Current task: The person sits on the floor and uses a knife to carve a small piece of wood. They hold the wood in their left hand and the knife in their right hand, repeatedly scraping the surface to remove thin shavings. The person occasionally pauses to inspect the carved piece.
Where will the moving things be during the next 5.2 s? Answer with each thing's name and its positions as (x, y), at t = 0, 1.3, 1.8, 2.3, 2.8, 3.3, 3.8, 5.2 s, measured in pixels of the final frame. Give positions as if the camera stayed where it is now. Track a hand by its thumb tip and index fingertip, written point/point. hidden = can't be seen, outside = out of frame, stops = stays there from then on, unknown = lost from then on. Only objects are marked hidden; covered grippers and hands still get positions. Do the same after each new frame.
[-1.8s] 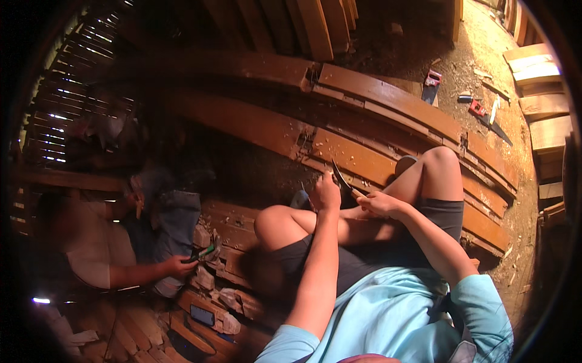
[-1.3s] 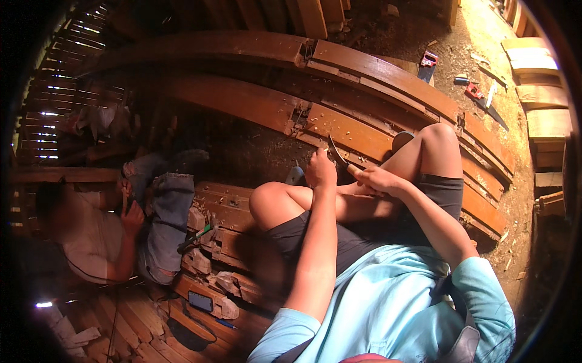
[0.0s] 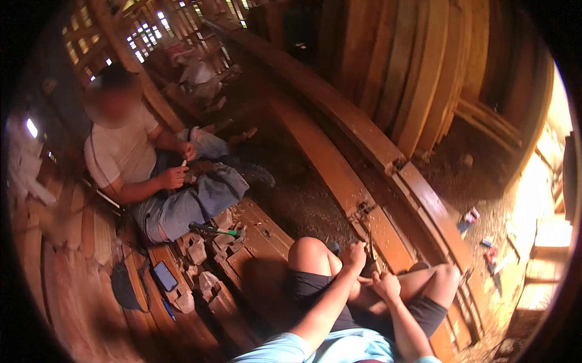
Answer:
curved knife with wooden handle: (373, 258) (382, 259) (382, 256) (382, 257) (380, 256) (385, 253) (382, 255) (373, 256)
right hand: (373, 273)/(379, 278) (389, 271)/(394, 270) (389, 269)/(396, 269) (388, 269)/(395, 269) (385, 271)/(393, 270) (390, 266)/(397, 268) (388, 266)/(395, 269) (373, 273)/(379, 276)

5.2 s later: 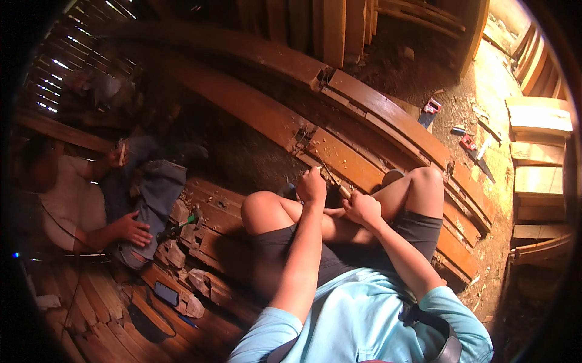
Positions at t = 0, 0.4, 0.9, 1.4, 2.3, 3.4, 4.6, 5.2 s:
curved knife with wooden handle: (337, 183) (335, 182) (336, 180) (347, 157) (343, 129) (340, 185) (339, 187) (343, 191)
right hand: (344, 202)/(353, 202) (345, 200)/(353, 204) (344, 201)/(354, 204) (343, 189)/(350, 181) (353, 174)/(359, 169) (348, 204)/(358, 199) (347, 206)/(356, 207) (348, 208)/(358, 204)

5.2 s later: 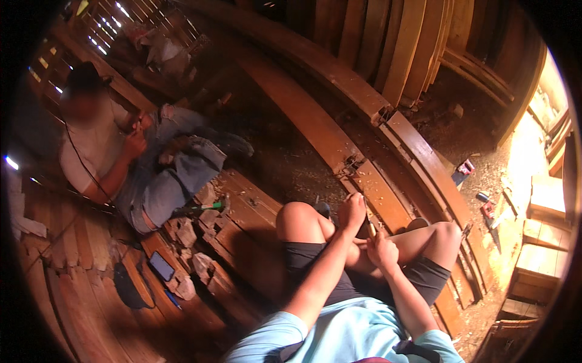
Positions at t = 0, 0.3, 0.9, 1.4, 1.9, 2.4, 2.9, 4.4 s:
left hand: (362, 196)/(360, 198) (362, 195)/(360, 198) (362, 199)/(358, 201) (363, 199)/(358, 199) (359, 198)/(345, 188) (365, 198)/(351, 187) (362, 198)/(353, 190) (358, 205)/(351, 194)
right hand: (370, 241)/(379, 240) (370, 241)/(379, 240) (369, 242)/(378, 240) (372, 241)/(380, 239) (370, 239)/(378, 235) (373, 235)/(381, 231) (373, 237)/(377, 222) (368, 241)/(377, 230)

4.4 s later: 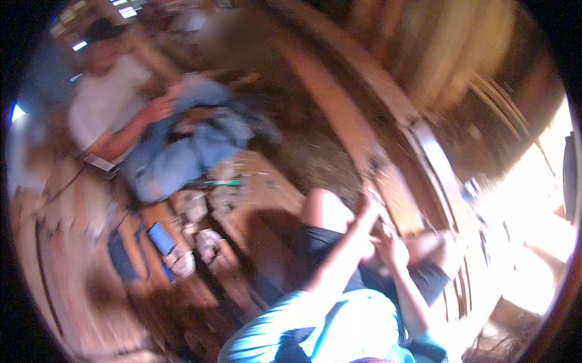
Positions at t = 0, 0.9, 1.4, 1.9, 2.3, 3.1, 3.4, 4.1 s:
curved knife with wooden handle: (383, 227) (379, 220) (424, 218) (388, 216) (382, 221) (384, 218) (382, 216) (401, 218)
left hand: (372, 203)/(366, 191) (370, 191)/(365, 187) (372, 195)/(371, 194) (370, 194)/(369, 192) stops
right hand: (378, 240)/(388, 230) (379, 241)/(385, 244) (401, 227)/(410, 226) (390, 234)/(395, 236) (384, 243)/(388, 243) (384, 238)/(387, 243) (383, 234)/(384, 241) (396, 232)/(402, 233)

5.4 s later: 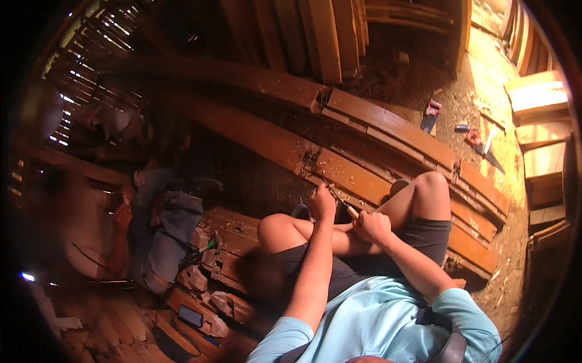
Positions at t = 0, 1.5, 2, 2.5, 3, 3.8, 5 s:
curved knife with wooden handle: (344, 203) (351, 206) (353, 206) (344, 201) (353, 223) (347, 222) (353, 192)
small wooden peg: (328, 187) hidden (329, 188) (325, 185) (324, 190) (328, 212) (311, 211)
left hand: (324, 188)/(323, 185) (326, 186)/(325, 185) (327, 188)/(327, 190) (316, 188)/(328, 191) (318, 193)/(324, 197) (330, 231)/(336, 221) (311, 218)/(319, 214)
right hand: (355, 222)/(365, 221) (352, 225)/(363, 222) (360, 222)/(362, 213) (368, 214)/(368, 204) (357, 236)/(364, 231) (360, 235)/(372, 219) (357, 202)/(360, 206)

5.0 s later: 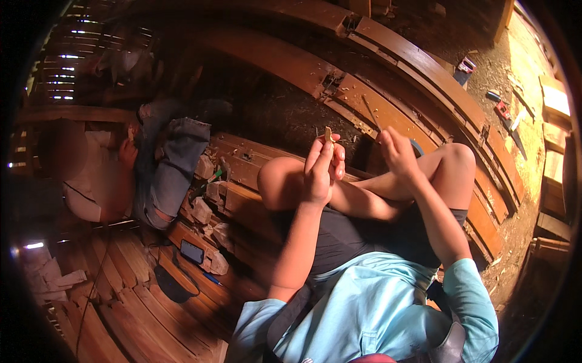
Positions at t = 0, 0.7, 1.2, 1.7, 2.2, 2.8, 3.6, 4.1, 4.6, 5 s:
curved knife with wooden handle: (376, 123) (354, 141) (347, 137) (371, 124) (382, 120) (372, 123) (376, 125) (368, 109) (370, 133) (397, 87)
small wooden peg: (327, 135) (335, 137) (332, 129) (324, 132) (340, 132) (344, 124) (350, 122) stops
left hand: (327, 144)/(337, 140) (336, 146)/(342, 148) (332, 135)/(337, 140) (325, 137)/(330, 133) (345, 137)/(343, 132) (343, 127)/(342, 125) (347, 125)/(347, 126) (345, 130)/(346, 128) stops
right hand: (380, 134)/(383, 141) (361, 147)/(370, 144) (356, 142)/(365, 148) (372, 131)/(374, 135) (386, 135)/(393, 126) (383, 137)/(384, 129) (380, 136)/(387, 126) (386, 134)/(390, 130) (385, 153)/(394, 150) (391, 126)/(399, 119)

